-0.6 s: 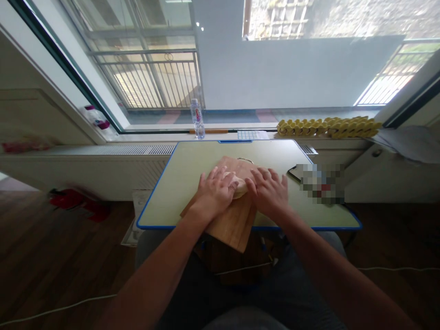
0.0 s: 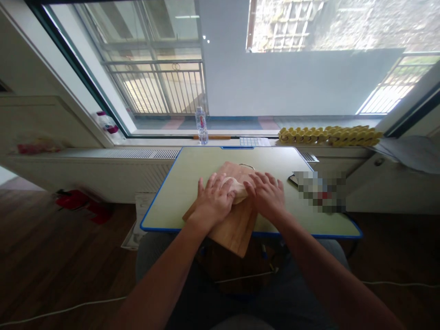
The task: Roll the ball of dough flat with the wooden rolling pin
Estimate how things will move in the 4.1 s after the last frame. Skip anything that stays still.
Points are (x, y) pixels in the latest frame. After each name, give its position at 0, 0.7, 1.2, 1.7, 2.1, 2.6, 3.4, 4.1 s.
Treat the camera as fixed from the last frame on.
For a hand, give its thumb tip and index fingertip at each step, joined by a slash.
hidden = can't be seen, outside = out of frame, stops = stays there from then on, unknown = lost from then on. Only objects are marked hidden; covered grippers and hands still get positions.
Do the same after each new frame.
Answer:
wooden rolling pin: (241, 188) (242, 191) (242, 187) (242, 186) (233, 171) (219, 172) (235, 162) (241, 163)
piece of pale dough: (234, 191) (233, 191) (233, 191) (232, 190) (233, 183) (224, 181) (234, 179) (231, 183)
wooden cutting board: (229, 208) (229, 208) (229, 208) (229, 208) (229, 208) (229, 208) (238, 195) (232, 200)
left hand: (234, 191)/(233, 179) (230, 194)/(224, 180) (230, 180)/(227, 170) (232, 179)/(227, 169) (227, 164)/(224, 161) (206, 175)/(199, 173) (217, 169)/(210, 162) (230, 157)/(229, 161)
right hand: (247, 182)/(250, 174) (245, 197)/(248, 180) (245, 190)/(250, 176) (243, 192)/(249, 176) (240, 169)/(241, 164) (232, 169)/(229, 164) (245, 167)/(246, 168) (249, 170)/(252, 176)

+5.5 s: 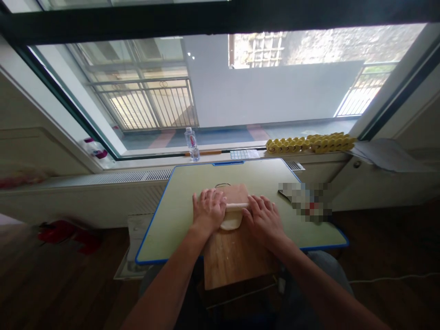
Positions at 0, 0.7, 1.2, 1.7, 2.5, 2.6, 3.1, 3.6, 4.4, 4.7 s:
wooden rolling pin: (235, 206) (234, 205) (234, 203) (237, 212) (233, 206) (233, 204) (236, 212) (235, 217) (235, 216) (229, 205)
left hand: (225, 200)/(223, 193) (225, 203)/(223, 194) (226, 201)/(222, 192) (226, 219)/(221, 202) (225, 210)/(219, 197) (225, 203)/(220, 192) (227, 226)/(220, 207) (229, 233)/(220, 211) (234, 243)/(220, 216) (225, 212)/(214, 197)
right hand: (245, 209)/(247, 197) (244, 207)/(247, 195) (240, 202)/(245, 190) (245, 220)/(250, 202) (238, 209)/(245, 195) (236, 204)/(242, 192) (242, 219)/(246, 201) (244, 227)/(248, 207) (243, 223)/(245, 204) (231, 201)/(237, 189)

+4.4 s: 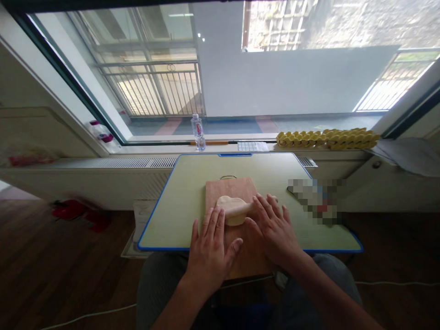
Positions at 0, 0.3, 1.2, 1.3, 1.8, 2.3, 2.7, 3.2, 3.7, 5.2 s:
wooden rolling pin: (240, 210) (234, 198) (229, 192) (231, 196) (240, 207) (240, 207) (246, 211) (246, 202) (245, 202) (250, 206)
left hand: (237, 237)/(224, 209) (229, 205)/(219, 188) (223, 190)/(218, 181) (224, 198)/(219, 185) (223, 193)/(224, 192) (232, 187)/(232, 183) (237, 188)/(235, 184) (238, 182)/(236, 176) (239, 184)/(236, 178) (242, 197)/(238, 187)
right hand: (248, 218)/(252, 198) (237, 194)/(244, 182) (233, 183)/(237, 178) (235, 190)/(240, 182) (252, 206)/(252, 209) (254, 212)/(248, 205) (253, 215)/(253, 208) (255, 193)/(256, 187) (253, 191)/(254, 186) (258, 204)/(262, 191)

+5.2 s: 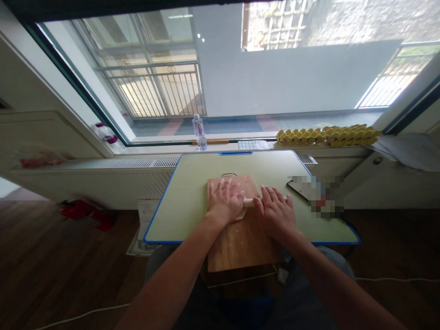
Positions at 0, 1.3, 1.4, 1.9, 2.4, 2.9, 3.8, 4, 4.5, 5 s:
wooden rolling pin: (250, 202) (245, 197) (243, 197) (251, 209) (237, 201) (237, 198) (236, 197) (236, 200) (238, 210) (238, 208)
left hand: (242, 193)/(238, 184) (242, 197)/(236, 187) (241, 194)/(233, 184) (243, 215)/(246, 203) (230, 205)/(229, 199) (230, 179)/(227, 179) (229, 180)/(226, 176) (226, 184)/(222, 176) (227, 201)/(224, 189) (228, 196)/(224, 185)
right hand: (258, 199)/(262, 187) (249, 189)/(250, 181) (247, 187)/(247, 182) (258, 212)/(258, 200) (245, 198)/(246, 196) (245, 181)/(247, 175) (246, 185)/(248, 175) (246, 188)/(248, 177) (248, 201)/(251, 188) (246, 197)/(250, 183)

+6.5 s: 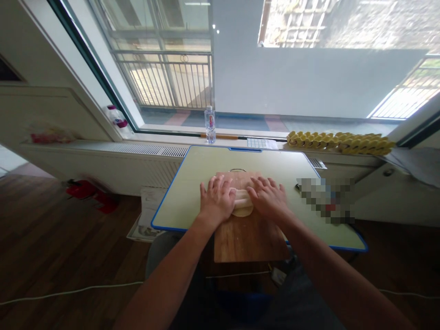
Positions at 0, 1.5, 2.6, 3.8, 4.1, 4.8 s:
wooden rolling pin: (243, 200) (240, 188) (240, 187) (242, 194) (240, 189) (246, 205)
left hand: (233, 190)/(231, 181) (232, 171)/(231, 169) (234, 172)/(233, 168) (242, 199)/(239, 181) (244, 197)/(239, 174) (246, 212)/(240, 188)
right hand: (251, 188)/(252, 178) (245, 174)/(251, 170) (247, 176)/(250, 168) (246, 191)/(250, 179) (245, 180)/(247, 174) (251, 209)/(254, 194)

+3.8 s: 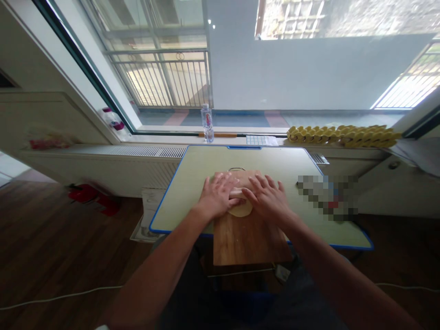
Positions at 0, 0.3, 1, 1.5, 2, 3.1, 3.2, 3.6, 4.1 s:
wooden rolling pin: (241, 193) (239, 188) (245, 205) (243, 187) (247, 207) (245, 208) (246, 208) (244, 198) (246, 207)
left hand: (241, 199)/(238, 181) (243, 197)/(238, 174) (245, 212)/(239, 188) (242, 175)/(240, 169) (239, 212)/(235, 193) (236, 216)/(233, 197) (236, 217)/(233, 198) (233, 204)/(232, 189) (235, 220)/(233, 202)
right hand: (245, 190)/(249, 178) (244, 179)/(246, 173) (251, 209)/(254, 193) (249, 179)/(252, 172) (254, 217)/(256, 198) (253, 217)/(255, 197) (254, 218)/(256, 199) (249, 203)/(252, 188) (254, 220)/(254, 196)

